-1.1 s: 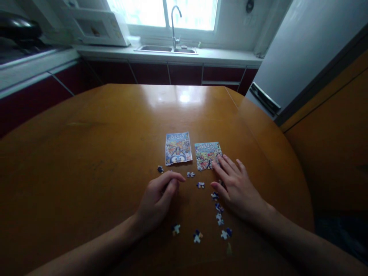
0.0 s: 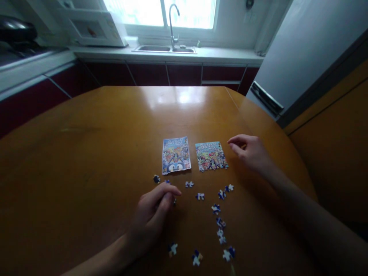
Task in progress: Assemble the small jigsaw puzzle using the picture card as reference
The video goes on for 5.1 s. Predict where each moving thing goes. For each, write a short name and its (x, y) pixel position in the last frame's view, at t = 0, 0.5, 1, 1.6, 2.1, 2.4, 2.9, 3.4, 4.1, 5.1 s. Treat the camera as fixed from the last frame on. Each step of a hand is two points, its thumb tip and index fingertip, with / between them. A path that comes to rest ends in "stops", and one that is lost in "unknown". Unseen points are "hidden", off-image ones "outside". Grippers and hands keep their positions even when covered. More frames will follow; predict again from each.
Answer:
left hand: (171, 194)/(178, 198) (170, 192)/(177, 198) (175, 203)/(186, 202) (181, 210)/(190, 208) (170, 187)/(176, 178) (168, 177)/(172, 173) (163, 174)/(169, 170) (142, 169)/(149, 165) (141, 164)/(146, 163) (144, 163)/(149, 162)
right hand: (231, 147)/(228, 148) (224, 161)/(228, 163) (227, 153)/(225, 157) (228, 153)/(226, 157) (228, 154)/(226, 156) (228, 153)/(226, 156) (228, 153)/(226, 156) (228, 153)/(226, 155) (230, 152)/(229, 154) (232, 150)/(230, 151)

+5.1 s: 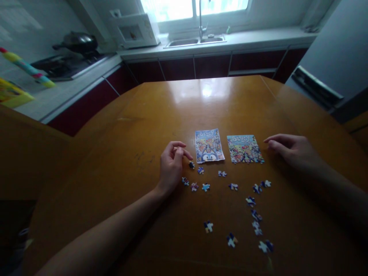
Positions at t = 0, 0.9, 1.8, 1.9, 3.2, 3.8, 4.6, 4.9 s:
pale blue puzzle piece: (257, 228) (257, 228) (257, 228) (257, 228) (251, 212) (251, 208) (260, 161) (260, 162)
left hand: (182, 147)/(186, 147) (188, 152)/(191, 153) (192, 154)/(195, 155) stops
right hand: (269, 143)/(265, 144) (271, 141)/(266, 142) (260, 227)/(263, 231) (259, 228)/(263, 233) (258, 214)/(259, 216) (258, 209)/(259, 212) (265, 163)/(265, 165) (264, 165)/(265, 166)

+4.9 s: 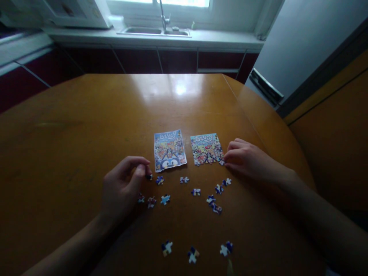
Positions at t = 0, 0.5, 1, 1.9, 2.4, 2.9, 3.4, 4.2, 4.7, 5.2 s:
left hand: (144, 166)/(148, 167) (144, 165)/(148, 167) (145, 166)/(149, 167) (144, 165)/(148, 167) (144, 166)/(149, 167) (144, 166)/(148, 168) (145, 166)/(149, 169) (175, 195)/(183, 192) (176, 197)/(185, 192) (174, 197)/(182, 193)
right hand: (226, 165)/(227, 166) (227, 164)/(228, 168) (231, 161)/(223, 167) (233, 158)/(225, 167) (234, 158)/(226, 167) (234, 156)/(226, 164) (228, 185)/(219, 192) (241, 144)/(233, 143) (237, 147)/(229, 146) (235, 148)/(229, 147)

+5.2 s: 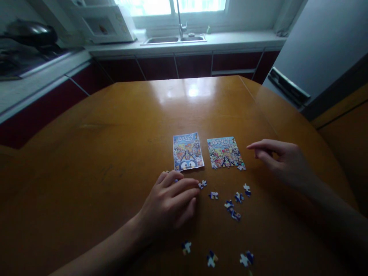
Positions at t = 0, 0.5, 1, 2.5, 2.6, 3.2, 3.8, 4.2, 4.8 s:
blue and white puzzle piece: (203, 184) (204, 185) (209, 186) (215, 175) (216, 171) stops
left hand: (193, 197)/(201, 194) (201, 206)/(204, 194) (199, 204)/(209, 192) (196, 199)/(204, 194) (196, 199)/(203, 194) (196, 199)/(203, 195) (197, 199)/(204, 196) (195, 200)/(202, 198) (195, 202)/(202, 201)
right hand: (256, 152)/(248, 151) (253, 155)/(247, 154) (241, 164)/(235, 163) (219, 177)/(218, 178) (220, 174)/(218, 173) (220, 171)/(220, 173) (220, 175)/(217, 177) (223, 170)/(217, 173) (248, 147)/(238, 148)

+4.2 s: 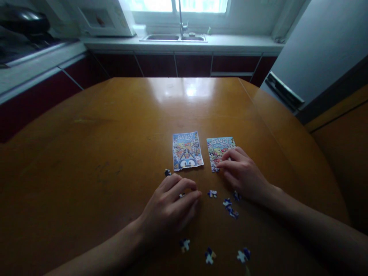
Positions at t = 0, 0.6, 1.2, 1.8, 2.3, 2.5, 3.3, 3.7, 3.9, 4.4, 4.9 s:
left hand: (194, 198)/(201, 196) (194, 200)/(202, 199) (190, 194)/(198, 195) (178, 175)/(182, 178) (162, 159)/(169, 167) (163, 160)/(169, 167) (162, 159)/(169, 168) (160, 155)/(168, 162) (169, 172)/(174, 173) (165, 201)/(170, 199) (169, 205)/(173, 206)
right hand: (222, 169)/(216, 171) (247, 147)/(238, 148) (257, 145)/(249, 146) (255, 147)/(247, 147) (251, 151)/(243, 150) (236, 169)/(230, 168) (221, 196)/(212, 196) (233, 178)/(222, 177) (237, 171)/(228, 170) (247, 153)/(241, 152) (246, 154)/(239, 153)

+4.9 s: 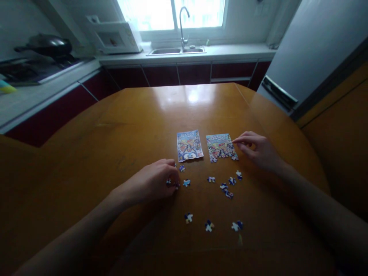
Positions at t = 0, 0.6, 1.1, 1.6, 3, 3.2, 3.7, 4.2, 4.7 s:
pink and purple puzzle piece: (177, 184) (206, 187) (209, 179) (209, 180) (237, 160) stops
left hand: (175, 187)/(178, 188) (202, 190)/(206, 185) (206, 186)/(205, 180) (202, 181)/(203, 181) (195, 184)/(204, 181) stops
right hand: (237, 145)/(232, 145) (209, 185)/(211, 185) (210, 180)/(212, 177) (213, 176)/(211, 175) (239, 162)/(238, 164) (237, 163)/(235, 164) (237, 161)/(236, 163) (244, 160)/(235, 161) (248, 157)/(238, 159)

